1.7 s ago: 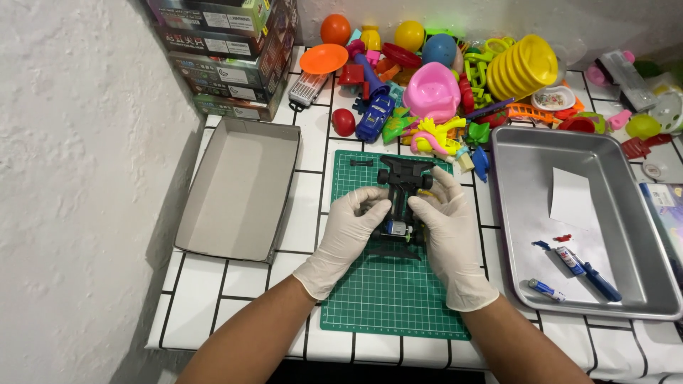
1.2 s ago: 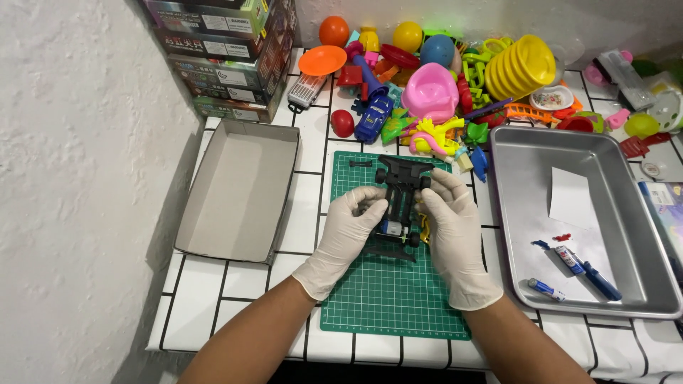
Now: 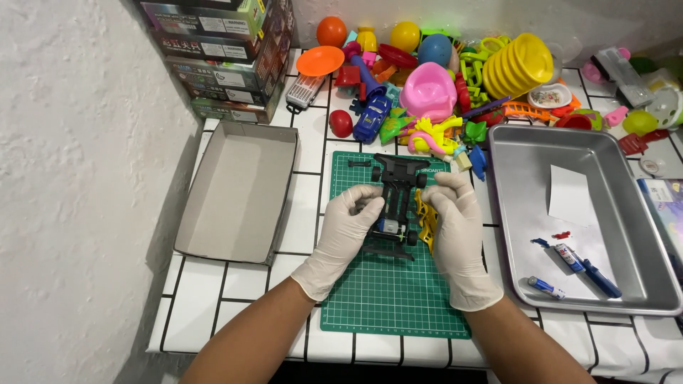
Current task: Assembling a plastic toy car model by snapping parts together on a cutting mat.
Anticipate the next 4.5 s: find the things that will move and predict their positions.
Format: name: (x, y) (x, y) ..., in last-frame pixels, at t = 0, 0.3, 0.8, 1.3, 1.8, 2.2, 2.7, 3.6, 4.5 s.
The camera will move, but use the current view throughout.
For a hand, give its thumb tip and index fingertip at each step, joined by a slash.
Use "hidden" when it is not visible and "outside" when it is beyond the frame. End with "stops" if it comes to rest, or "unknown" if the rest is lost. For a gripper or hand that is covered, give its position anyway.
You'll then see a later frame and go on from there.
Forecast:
black toy car chassis: (396, 207) (397, 208) (394, 218) (396, 220) (397, 220) (388, 205) (389, 212) (389, 222) (388, 246)
left hand: (386, 199)/(385, 192) (386, 201)/(386, 193) (393, 210)/(390, 204) (393, 210)/(390, 206) (391, 209)/(389, 204) (376, 197)/(374, 191) (380, 203)/(375, 197) (379, 216)/(374, 212) (384, 244)/(357, 170)
right hand: (432, 195)/(437, 177) (428, 194)/(444, 167) (402, 214)/(406, 173) (408, 208)/(406, 175) (412, 206)/(408, 174) (432, 205)/(419, 190) (408, 216)/(404, 204) (411, 220)/(398, 214) (404, 231)/(394, 224)

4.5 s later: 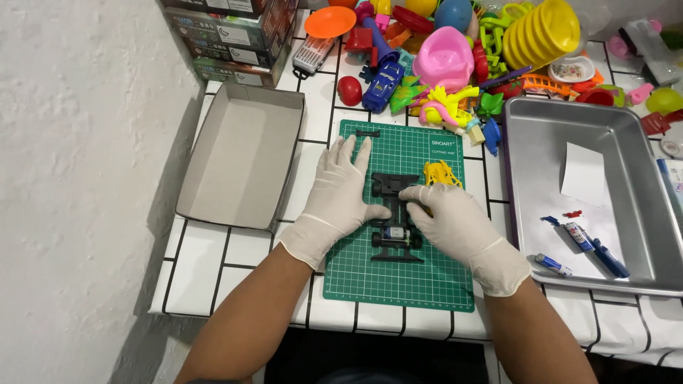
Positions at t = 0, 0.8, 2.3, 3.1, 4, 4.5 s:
left hand: (390, 216)/(366, 139) (391, 206)/(378, 158) (392, 193)/(383, 133) (380, 164)/(341, 94) (367, 155)/(334, 91) (355, 140)/(360, 135)
right hand: (412, 204)/(402, 196) (419, 204)/(411, 195) (484, 169)/(467, 149) (473, 171)/(456, 148) (465, 156)/(506, 114) (470, 160)/(473, 132)

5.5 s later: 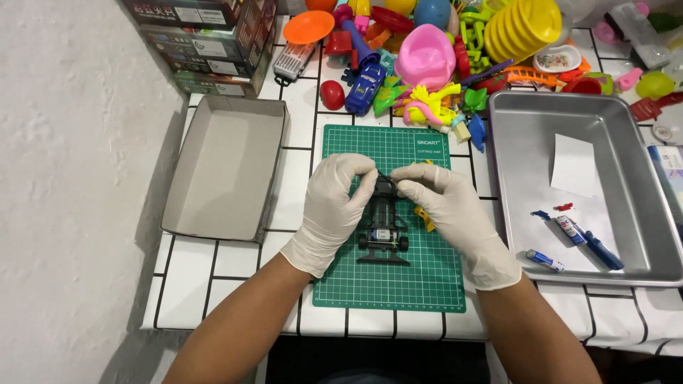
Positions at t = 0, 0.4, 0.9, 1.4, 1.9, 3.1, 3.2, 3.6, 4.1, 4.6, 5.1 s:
black toy car chassis: (383, 219) (383, 219) (378, 218) (380, 217) (380, 217) (381, 216) (382, 217) (381, 215) (378, 214) (372, 210) (372, 206)
yellow toy car body shell: (426, 205) (426, 205) (426, 205) (426, 205) (426, 205) (426, 205) (426, 205) (419, 191) (421, 192) (393, 202) (372, 197)
black plastic retainer bar: (386, 179) (392, 186) (381, 205) (382, 207) (382, 208) hidden hidden hidden hidden hidden hidden
left hand: (373, 168)/(375, 172) (377, 181)/(375, 156) (373, 220)/(381, 185) (375, 221)/(379, 195) (374, 220)/(371, 205) (376, 212)/(370, 205) (375, 211)/(369, 206) (375, 208)/(377, 202) (366, 186)/(373, 168) (382, 224)/(378, 153) (381, 224)/(375, 153)
right hand: (399, 185)/(393, 173) (400, 189)/(400, 173) (392, 212)/(387, 199) (391, 213)/(386, 205) (392, 213)/(387, 204) (428, 187)/(422, 183) (431, 189)/(430, 178) (432, 239)/(421, 180) (448, 231)/(418, 192) (420, 253)/(399, 199) (396, 260)/(386, 209)

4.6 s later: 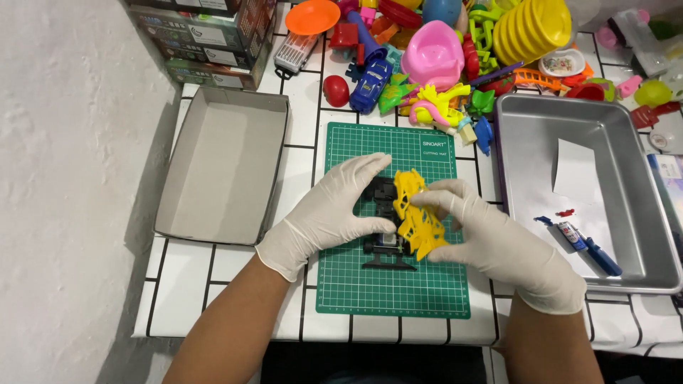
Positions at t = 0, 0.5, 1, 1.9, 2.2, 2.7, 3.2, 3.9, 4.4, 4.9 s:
black toy car chassis: (386, 219) (387, 216) (386, 217) (389, 216) (390, 212) (392, 217) (393, 216) (392, 214) (394, 188) (386, 181)
yellow toy car body shell: (417, 214) (393, 193) (386, 177) (386, 179) (388, 180) (389, 203) (395, 220) (393, 218) (399, 216) (377, 214)
left hand: (394, 232)/(390, 157) (393, 232)/(387, 156) (392, 223)/(392, 160) (385, 215)/(395, 162) (385, 211)/(394, 159) (387, 212)/(392, 158) (387, 213)/(391, 159) (400, 227)/(394, 155) (405, 217)/(391, 130) (398, 196)/(383, 143)
right hand: (431, 261)/(410, 205) (406, 268)/(395, 214) (402, 261)/(395, 208) (402, 257)/(396, 203) (403, 250)/(395, 201) (413, 252)/(398, 208) (416, 250)/(403, 210) (412, 247)/(402, 208) (407, 241)/(404, 193) (395, 235)/(399, 193)

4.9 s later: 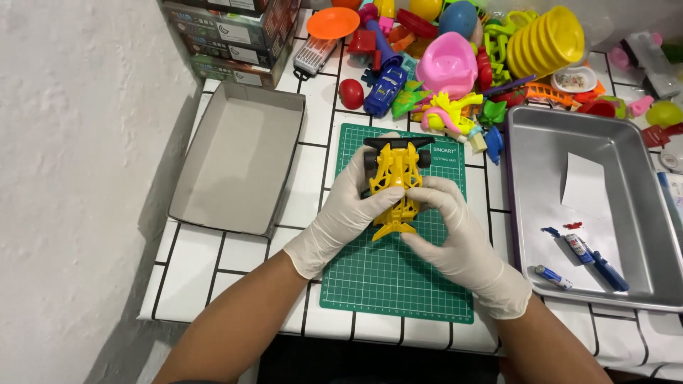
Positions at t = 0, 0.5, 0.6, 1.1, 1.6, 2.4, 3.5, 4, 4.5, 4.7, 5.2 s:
black toy car chassis: (397, 178) (392, 171) (393, 171) (386, 182) (384, 184) (379, 177) (355, 164) (364, 173) (365, 184) (367, 187) (370, 190)
yellow toy car body shell: (396, 189) (392, 181) (393, 182) (388, 177) (385, 178) (380, 170) (356, 159) (364, 167) (367, 174) (369, 177) (373, 180)
left hand: (409, 193)/(397, 141) (403, 180)/(395, 142) (404, 182)/(395, 143) (397, 170)/(386, 147) (392, 167)/(384, 154) (392, 166)/(380, 147) (360, 143)/(351, 141) (368, 151)/(359, 151) (372, 159)/(363, 160) (375, 159)/(365, 162) (377, 162)/(368, 166)
right hand: (403, 233)/(409, 191) (401, 225)/(406, 181) (401, 225)/(405, 180) (405, 218)/(408, 182) (407, 210)/(407, 186) (405, 215)/(415, 171) (383, 222)/(382, 217) (378, 214)/(381, 214) (376, 220)/(378, 220) (382, 214)/(378, 214) (385, 210)/(387, 211)

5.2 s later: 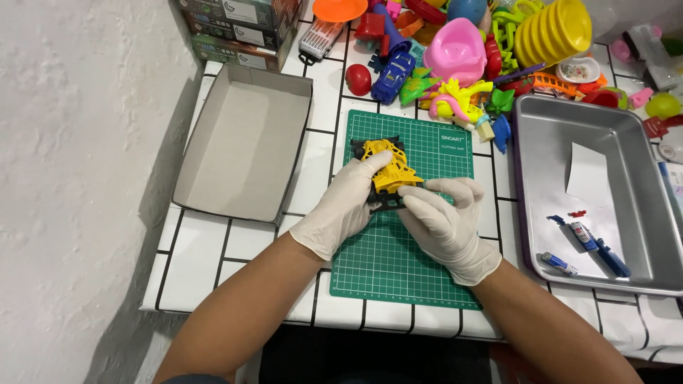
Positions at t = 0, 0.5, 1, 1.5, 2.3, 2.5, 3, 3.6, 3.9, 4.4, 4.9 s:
black toy car chassis: (385, 177) (385, 178) (386, 178) (389, 177) (399, 173) (400, 173) (397, 170) (388, 160) (386, 162) (392, 177) (392, 178)
left hand: (394, 147)/(380, 154) (393, 150)/(382, 156) (394, 150)/(382, 159) (396, 152)/(388, 156) (404, 156)/(397, 148) (407, 155)/(399, 145) (403, 152)/(394, 143) (398, 138)/(387, 135) (396, 139)/(382, 137) (399, 149)/(392, 156) (400, 150)/(391, 161)
right hand: (400, 197)/(406, 197) (400, 193)/(395, 191) (403, 194)/(389, 199) (413, 182)/(395, 190) (418, 202)/(405, 207) (416, 203)/(404, 207) (413, 199)/(398, 205) (404, 203)/(405, 204) (418, 211)/(417, 190) (403, 196)/(402, 190) (408, 190)/(406, 187)

